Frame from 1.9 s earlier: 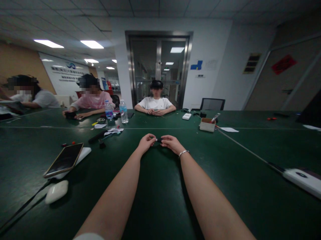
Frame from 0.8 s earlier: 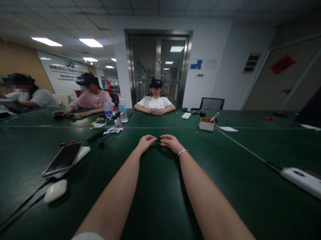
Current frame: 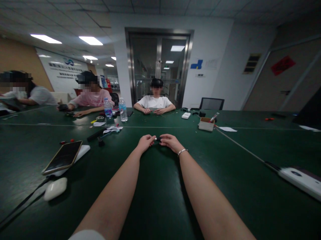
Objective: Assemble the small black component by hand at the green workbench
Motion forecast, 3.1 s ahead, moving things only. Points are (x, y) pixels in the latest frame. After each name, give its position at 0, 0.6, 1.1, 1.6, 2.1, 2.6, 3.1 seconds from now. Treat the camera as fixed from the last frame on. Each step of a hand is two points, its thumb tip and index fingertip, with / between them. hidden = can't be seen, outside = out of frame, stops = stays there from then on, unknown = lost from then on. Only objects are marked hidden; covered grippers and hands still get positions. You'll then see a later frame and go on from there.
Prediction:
left hand: (156, 136)/(154, 141) (156, 135)/(154, 142) (156, 135)/(154, 139) (155, 133)/(153, 142) (156, 133)/(154, 143) (158, 137)/(157, 135) (158, 136)/(155, 140)

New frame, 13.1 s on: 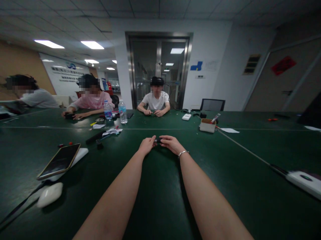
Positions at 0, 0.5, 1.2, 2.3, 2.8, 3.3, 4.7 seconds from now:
left hand: (156, 136)/(156, 144) (158, 140)/(157, 139) (157, 138)/(157, 143) (157, 137)/(155, 144) (156, 135)/(154, 145) (157, 140)/(157, 137) (157, 139)/(156, 141)
right hand: (161, 141)/(160, 137) (161, 139)/(161, 137) (161, 140)/(161, 137) (159, 144)/(159, 139) (154, 142)/(154, 140) (156, 141)/(156, 139) (159, 141)/(160, 139)

